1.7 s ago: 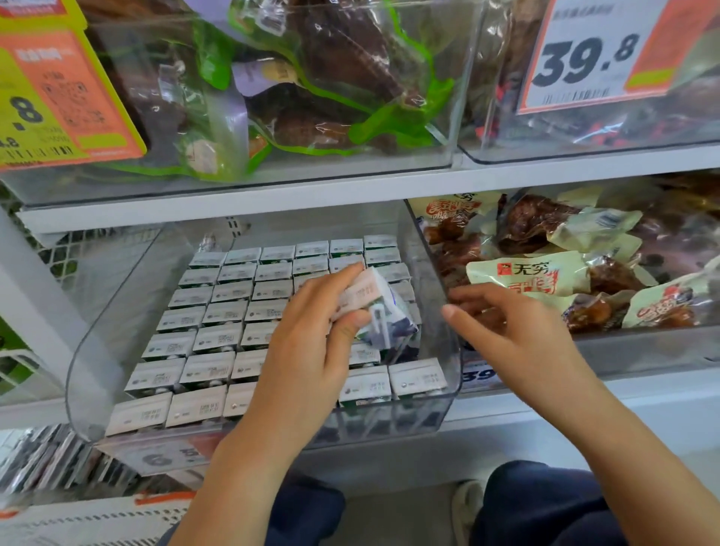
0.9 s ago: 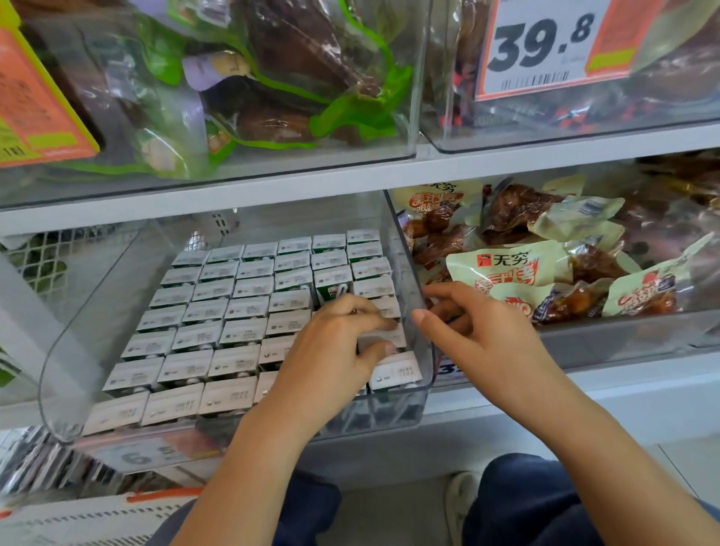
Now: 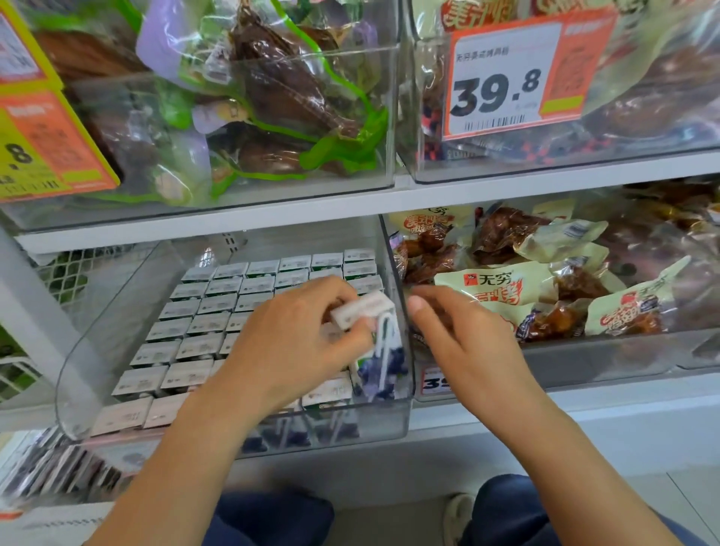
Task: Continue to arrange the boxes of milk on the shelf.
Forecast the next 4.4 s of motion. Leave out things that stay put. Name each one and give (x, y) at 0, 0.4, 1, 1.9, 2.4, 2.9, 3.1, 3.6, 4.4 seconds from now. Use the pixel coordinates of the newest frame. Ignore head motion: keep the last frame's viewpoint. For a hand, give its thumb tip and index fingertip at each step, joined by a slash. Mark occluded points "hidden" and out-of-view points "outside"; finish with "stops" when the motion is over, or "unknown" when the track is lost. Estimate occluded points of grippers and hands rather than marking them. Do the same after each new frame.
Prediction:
white grape-print drink carton: (375, 341) (333, 327) (328, 321) (338, 328) (328, 328) (315, 322) (320, 321) (327, 305) (350, 326)
left hand: (375, 327)/(365, 319) (296, 281)/(325, 288) (300, 312)/(317, 285) (286, 288)/(328, 295) (317, 307)/(311, 287) (294, 305)/(304, 285) (279, 282)/(315, 296) (296, 304)/(303, 271) (315, 315)/(341, 303)
right hand: (411, 296)/(404, 285) (318, 389)/(339, 301) (324, 379)/(355, 302) (324, 370)/(348, 297) (329, 353)/(322, 307) (315, 349)/(333, 309) (315, 366)/(343, 305) (331, 347)/(349, 300) (355, 345)/(357, 294)

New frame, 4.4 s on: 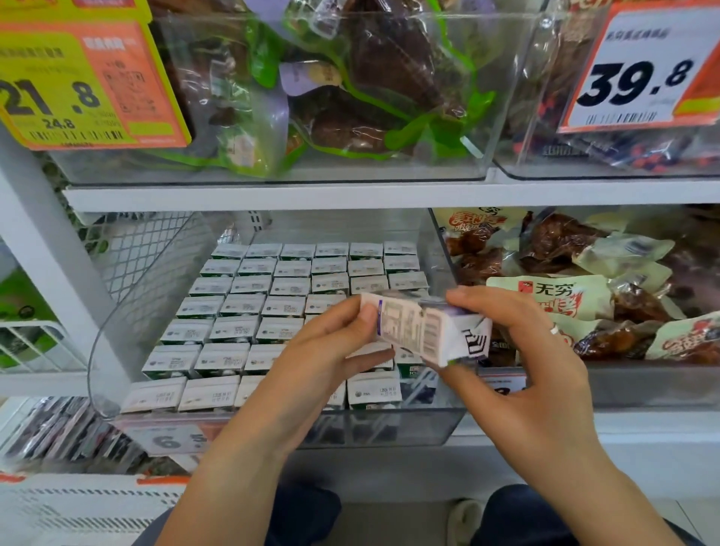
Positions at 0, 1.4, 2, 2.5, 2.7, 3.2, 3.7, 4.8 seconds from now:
white grape-print drink carton: (425, 328) (409, 319) (409, 315) (441, 310) (416, 307) (436, 355) (440, 390) (362, 389)
clear plastic bin of cartons: (279, 331) (279, 331) (279, 331) (279, 331) (279, 331) (279, 331) (279, 331) (295, 335)
left hand: (384, 311)/(407, 301) (395, 331)/(432, 308) (426, 357)/(394, 276) (394, 330)/(397, 286) (381, 316)/(378, 268) (432, 352)/(426, 310) (448, 393)/(446, 354) (224, 420)/(230, 412)
right hand: (430, 350)/(446, 295) (478, 300)/(429, 287) (416, 333)/(443, 255) (458, 333)/(464, 285) (443, 329)/(463, 291) (462, 344)/(459, 299) (465, 340)/(457, 296) (364, 425)/(376, 411)

